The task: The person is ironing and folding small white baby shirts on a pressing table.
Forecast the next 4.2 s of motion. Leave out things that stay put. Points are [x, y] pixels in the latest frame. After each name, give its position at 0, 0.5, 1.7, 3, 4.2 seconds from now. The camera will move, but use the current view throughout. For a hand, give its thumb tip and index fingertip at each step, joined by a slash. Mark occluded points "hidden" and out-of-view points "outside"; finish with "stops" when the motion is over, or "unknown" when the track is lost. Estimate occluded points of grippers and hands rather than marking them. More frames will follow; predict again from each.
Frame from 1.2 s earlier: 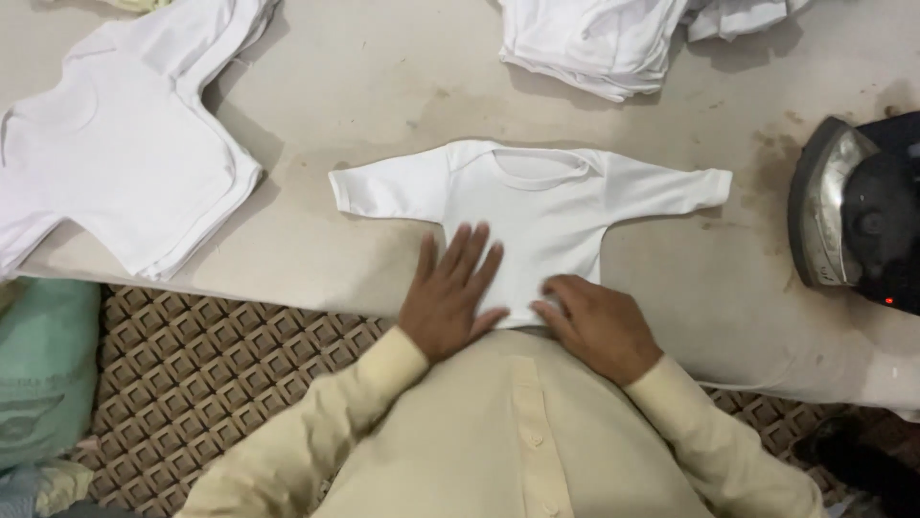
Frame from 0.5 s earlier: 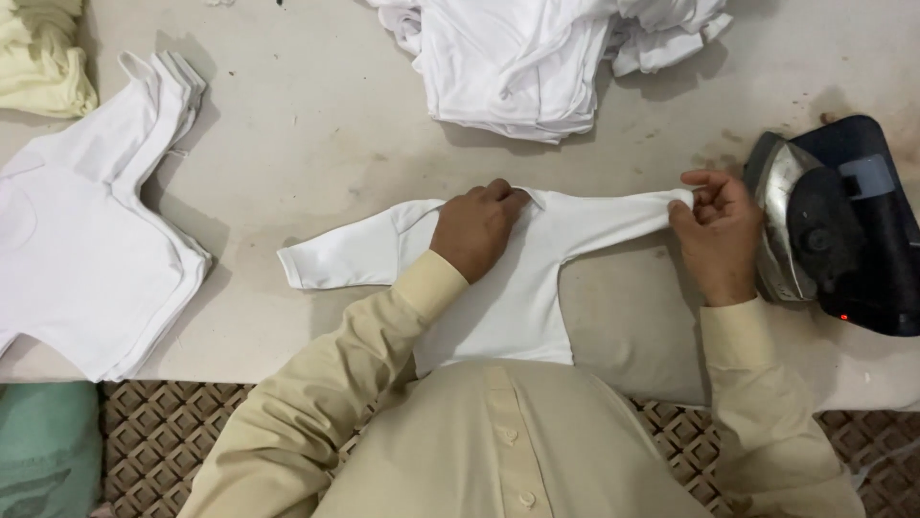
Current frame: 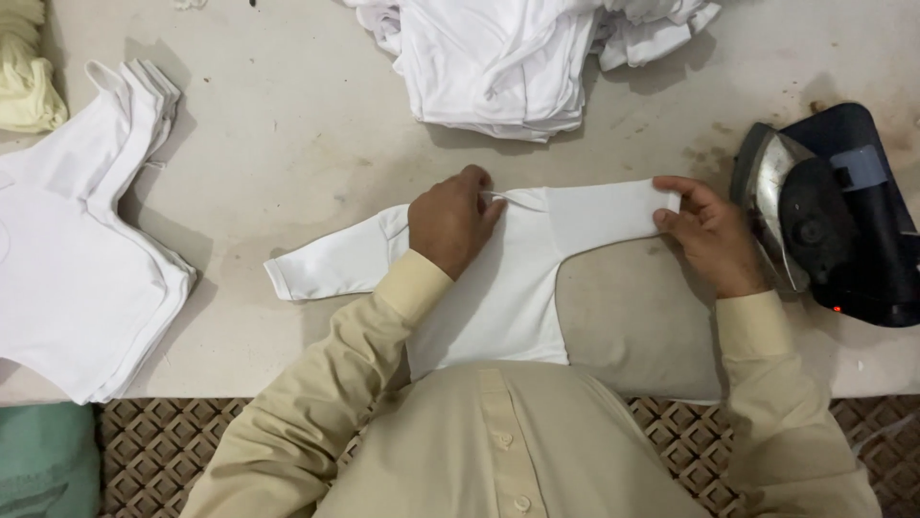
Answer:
black and silver steam iron: [812, 219] [812, 219] [806, 222] [527, 206] [456, 243]
left hand: [499, 204]/[488, 187] [492, 184]/[493, 180] [565, 256]/[540, 188] [514, 362]/[519, 341] [271, 281]/[256, 277]
right hand: [658, 215]/[658, 184] [657, 212]/[654, 191] [826, 171]/[865, 152] [483, 169]/[508, 141] [406, 242]/[401, 208]

